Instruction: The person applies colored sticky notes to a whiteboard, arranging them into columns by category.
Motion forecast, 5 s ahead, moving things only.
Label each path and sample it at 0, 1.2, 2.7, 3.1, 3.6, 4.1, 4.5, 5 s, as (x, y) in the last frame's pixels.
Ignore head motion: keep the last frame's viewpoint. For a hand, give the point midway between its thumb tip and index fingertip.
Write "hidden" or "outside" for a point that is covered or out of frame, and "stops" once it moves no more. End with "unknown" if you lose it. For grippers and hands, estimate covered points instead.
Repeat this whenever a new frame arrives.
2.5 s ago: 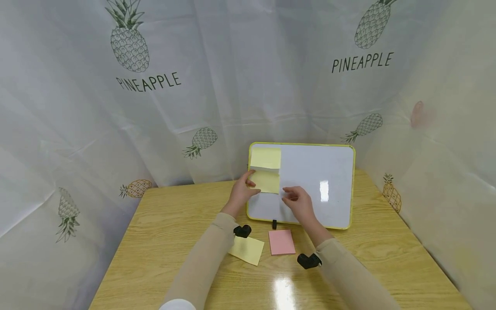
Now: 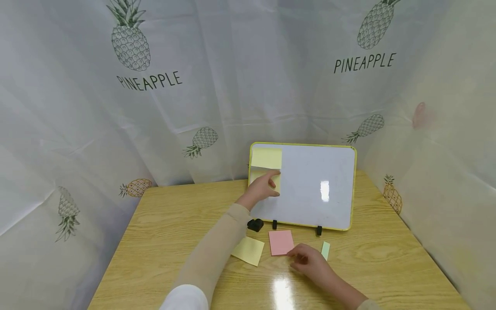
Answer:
left hand: (282, 185) (266, 218) (241, 254) stops
right hand: (290, 265) (273, 247) (251, 265) (250, 264) (250, 263) (249, 263) (251, 256) (253, 248)

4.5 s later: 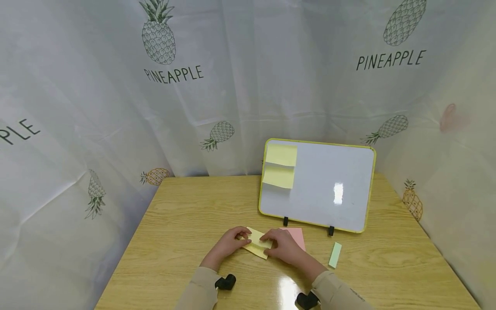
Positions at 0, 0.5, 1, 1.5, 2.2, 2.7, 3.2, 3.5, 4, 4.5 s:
yellow sticky note: (257, 239) (256, 239) (256, 234) (258, 231) (262, 227) (265, 226) (268, 226) (269, 224) (271, 218) (273, 221)
right hand: (262, 250) (264, 242) (267, 237) (270, 233) (275, 229) (278, 227) (282, 225) (282, 222) (285, 218) (288, 221)

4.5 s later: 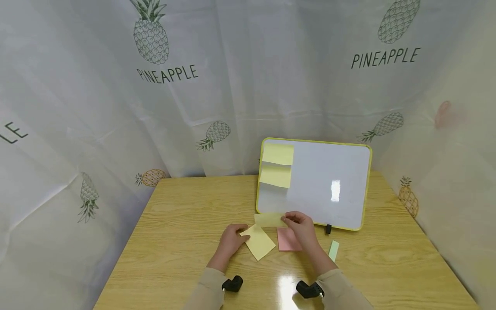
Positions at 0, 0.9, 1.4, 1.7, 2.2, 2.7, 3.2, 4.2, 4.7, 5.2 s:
yellow sticky note: (270, 220) (276, 212) (274, 205) (273, 202) (273, 199) stops
left hand: (250, 234) (265, 214) (263, 209) (262, 204) (263, 199) (262, 199) (263, 197) (266, 196) (271, 197) (280, 198)
right hand: (285, 220) (289, 220) (289, 212) (287, 208) (287, 203) (286, 204) (286, 203) (290, 207) (296, 216) (300, 227)

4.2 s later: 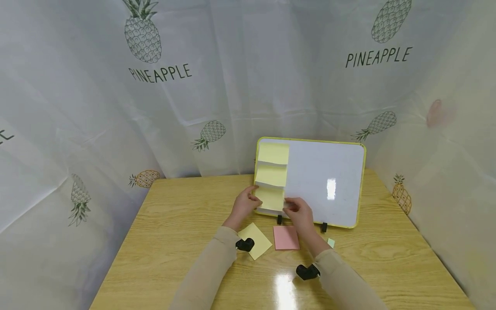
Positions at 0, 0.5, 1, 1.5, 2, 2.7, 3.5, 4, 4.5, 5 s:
left hand: (261, 196) (267, 197) (276, 198) (282, 200) (289, 203) (289, 218) (282, 241) (281, 247) stops
right hand: (286, 206) (292, 215) (296, 227) (299, 235) (302, 243) (303, 244) (290, 247) stops

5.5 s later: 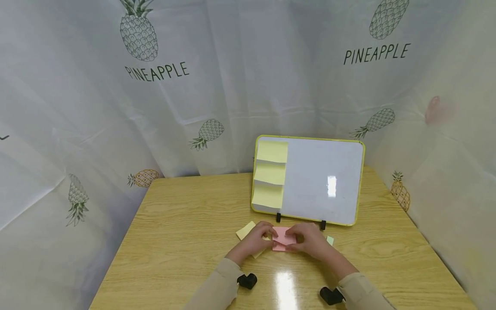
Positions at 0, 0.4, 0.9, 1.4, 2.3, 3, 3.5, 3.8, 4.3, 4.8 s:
pink sticky note: (284, 236) (285, 239) (285, 237) (285, 233) (285, 228) (286, 225) (288, 223) (288, 223) (292, 222) (297, 215)
right hand: (288, 245) (289, 246) (291, 240) (292, 233) (293, 226) (296, 224) (300, 224) (303, 226) (307, 226) (311, 222)

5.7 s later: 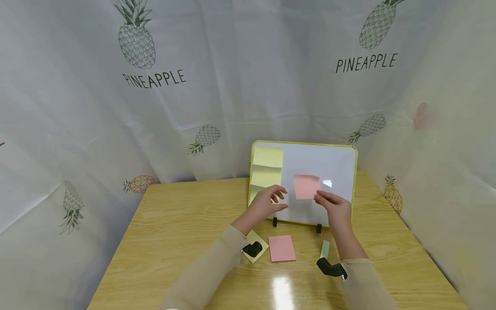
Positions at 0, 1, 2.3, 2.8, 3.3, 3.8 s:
pink sticky note: (306, 187) (300, 160) stops
left hand: (289, 201) (288, 160) (292, 157) (294, 156) (294, 156) (298, 159)
right hand: (321, 194) (310, 167) (309, 167) (309, 167) (310, 170) (316, 183)

